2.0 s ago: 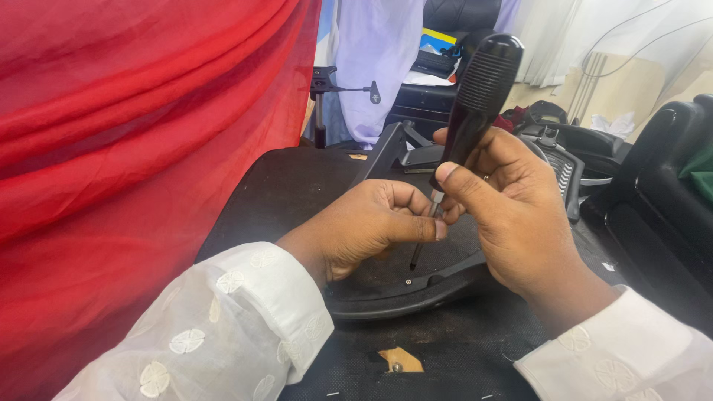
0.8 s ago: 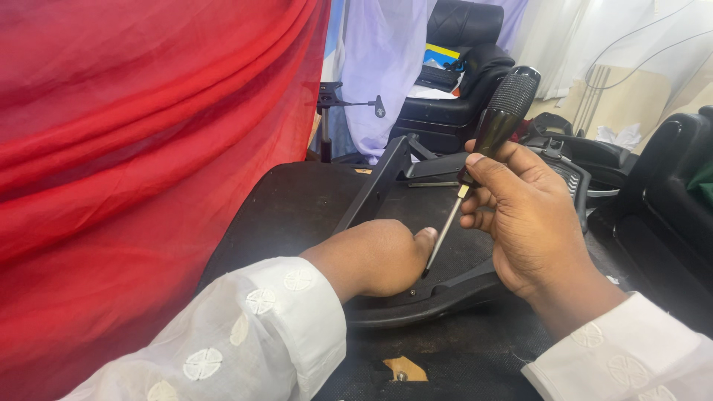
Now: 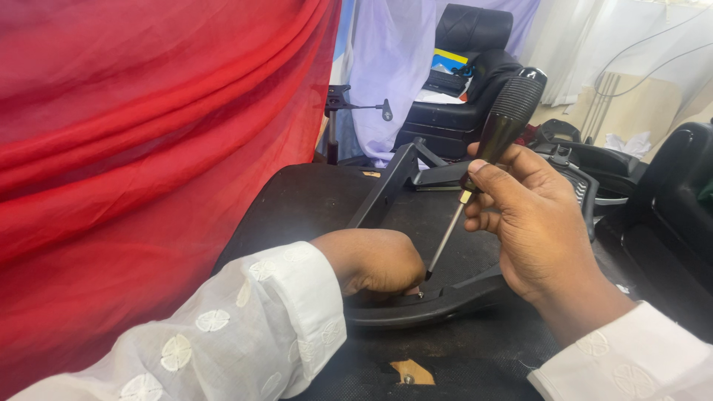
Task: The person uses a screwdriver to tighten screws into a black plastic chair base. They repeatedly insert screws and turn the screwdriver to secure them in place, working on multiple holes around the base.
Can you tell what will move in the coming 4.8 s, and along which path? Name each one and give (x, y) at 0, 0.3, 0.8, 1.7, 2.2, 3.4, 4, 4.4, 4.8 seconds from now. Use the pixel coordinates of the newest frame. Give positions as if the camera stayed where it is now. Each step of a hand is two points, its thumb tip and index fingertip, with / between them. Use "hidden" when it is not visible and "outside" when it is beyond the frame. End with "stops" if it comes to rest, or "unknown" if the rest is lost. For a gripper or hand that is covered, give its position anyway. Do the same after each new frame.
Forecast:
black-handled screwdriver: (487, 156) (481, 157) (460, 173) (449, 180) (448, 181) (446, 180) (434, 193) (428, 200) (424, 207)
left hand: (415, 284)/(410, 299) (416, 286)/(412, 292) (415, 288)/(410, 295) (417, 288)/(411, 294) (416, 284)/(410, 298) (416, 285)/(412, 296) (431, 295)/(407, 302) (434, 296)/(448, 291) (428, 298)/(412, 305)
right hand: (478, 165)/(470, 155) (474, 169)/(464, 153) (448, 195)/(438, 166) (437, 209)/(425, 176) (440, 212)/(426, 175) (435, 217)/(425, 183) (408, 237)/(406, 194) (419, 231)/(400, 224) (419, 249)/(401, 210)

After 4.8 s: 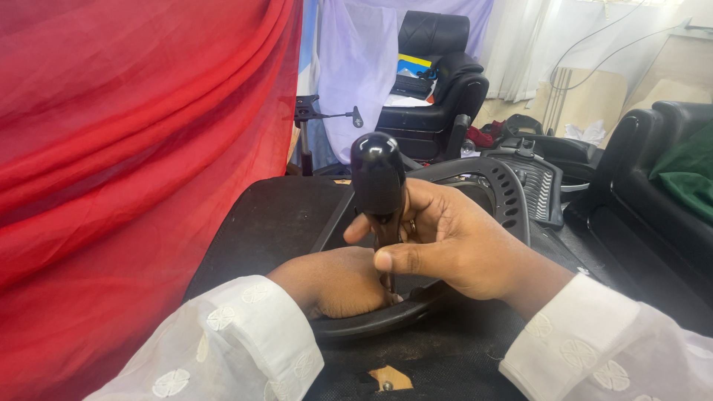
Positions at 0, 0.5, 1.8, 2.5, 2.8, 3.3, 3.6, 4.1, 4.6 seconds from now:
black-handled screwdriver: (384, 216) (392, 225) (407, 188) (398, 193) (398, 193) (391, 197) (388, 203) (384, 210) (383, 212)
left hand: (401, 303)/(388, 311) (415, 295)/(430, 296) (392, 303)/(392, 309) (392, 306)/(388, 310) (402, 305)/(382, 302) (400, 303)/(386, 300) (397, 302)/(388, 297) (397, 302)/(409, 283) (399, 303)/(396, 283)
right hand: (381, 260)/(363, 221) (379, 270)/(372, 261) (400, 205)/(375, 209) (398, 212)/(370, 205) (399, 213)/(370, 206) (391, 221)/(368, 212) (383, 234)/(368, 221) (380, 249)/(367, 231) (377, 260)/(367, 232)

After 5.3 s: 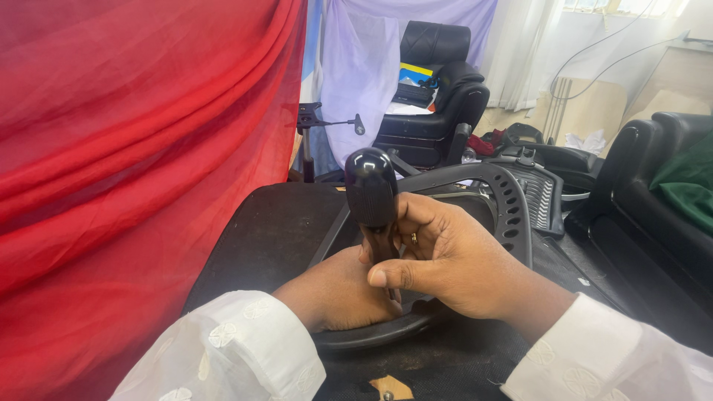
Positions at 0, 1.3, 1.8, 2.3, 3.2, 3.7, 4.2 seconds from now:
black-handled screwdriver: (378, 226) (379, 229) (385, 230) (389, 236) (392, 234) (374, 234) (383, 239)
left hand: (397, 312)/(406, 290) (395, 316)/(398, 301) (395, 317)/(395, 307) (394, 317)/(396, 307) (397, 319)/(394, 310) (395, 320)/(396, 308) (402, 319)/(403, 304)
right hand: (374, 277)/(363, 238) (388, 264)/(367, 252) (374, 281)/(369, 241) (384, 281)/(374, 259) (383, 275)/(374, 250) (384, 267)/(354, 253) (378, 286)/(371, 261)

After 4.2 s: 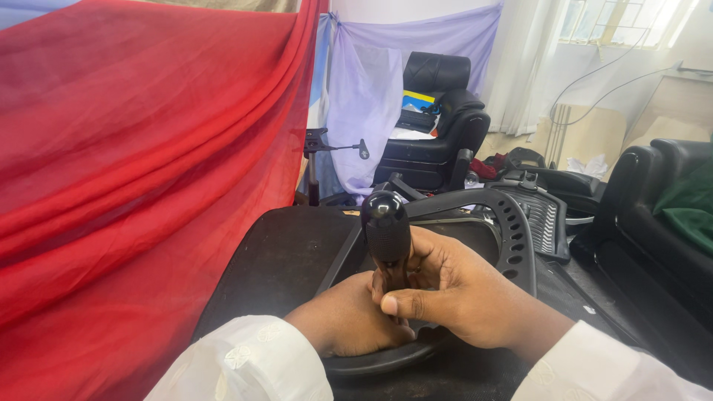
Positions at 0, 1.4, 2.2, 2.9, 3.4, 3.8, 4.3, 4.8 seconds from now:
black-handled screwdriver: (391, 260) (397, 249) (385, 238) (381, 242) (394, 240) (382, 241) (384, 243) (377, 251)
right hand: (386, 305)/(379, 281) (409, 279)/(378, 275) (392, 278)/(374, 262) (391, 284)/(365, 269) (387, 286)/(380, 265) (394, 274)/(366, 267) (386, 285)/(379, 268) (393, 283)/(371, 273)

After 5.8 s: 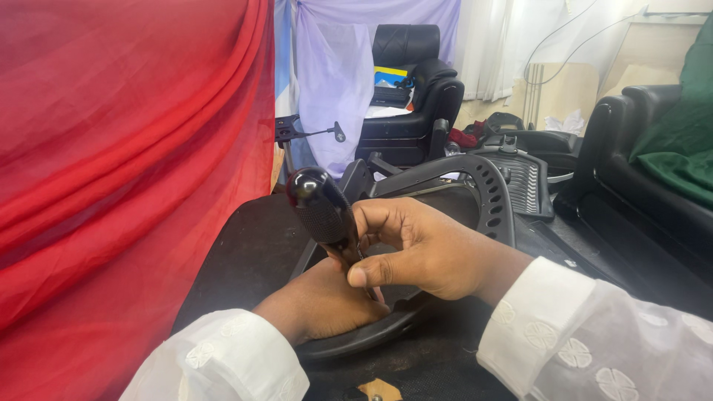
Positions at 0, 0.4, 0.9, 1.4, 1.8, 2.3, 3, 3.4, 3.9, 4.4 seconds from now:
black-handled screwdriver: (340, 237) (341, 231) (333, 239) (339, 231) (331, 235) (351, 230) (356, 224) (362, 223) (434, 151) (474, 174)
left hand: (384, 314)/(381, 307) (382, 312)/(383, 301) (381, 314)/(380, 310) (386, 313)/(386, 305) (388, 310)/(384, 304) (388, 302)/(389, 286) (393, 302)/(386, 284) (390, 305)/(384, 293) (379, 294)/(378, 283) (374, 298)/(373, 306)
right hand: (354, 282)/(344, 265) (342, 280)/(334, 247) (348, 283)/(335, 269) (336, 285)/(328, 246) (345, 276)/(321, 258) (341, 275)/(349, 249) (357, 257)/(342, 245) (353, 261)/(350, 242) (426, 163)/(412, 158) (465, 181)/(451, 179)

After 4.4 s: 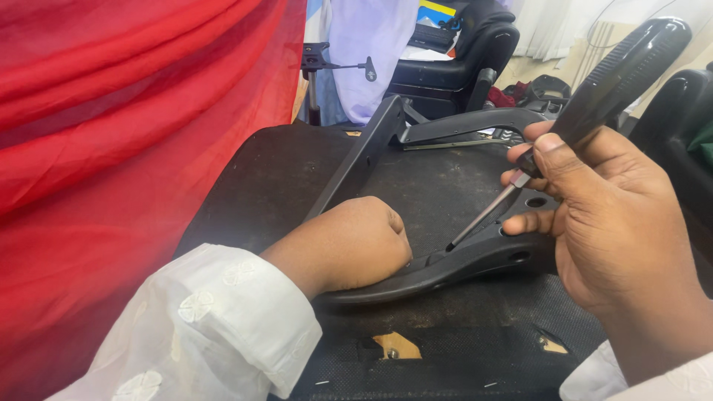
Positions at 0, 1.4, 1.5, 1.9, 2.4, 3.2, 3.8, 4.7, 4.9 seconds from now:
black-handled screwdriver: (566, 131) (442, 143) (441, 146) (431, 144) (425, 161) (597, 92) (568, 214) (456, 173) (455, 175)
black plastic chair frame: (439, 268) (447, 272) (447, 272) (447, 272) (447, 272) (447, 272) (437, 281) (422, 318) (422, 318)
left hand: (407, 259)/(402, 267) (421, 254)/(411, 251) (420, 254)/(409, 251) (419, 257)/(395, 256) (413, 268)/(393, 264) (417, 272)/(412, 265) (406, 198)/(390, 212) (354, 118)/(445, 186) (356, 119)/(444, 187)
right hand: (554, 138)/(531, 135) (409, 176)/(423, 160) (410, 180)/(429, 172) (415, 165)/(391, 135) (404, 200)/(420, 178) (612, 61)/(589, 90) (583, 195)/(545, 201) (424, 215)/(425, 207) (432, 212)/(434, 205)

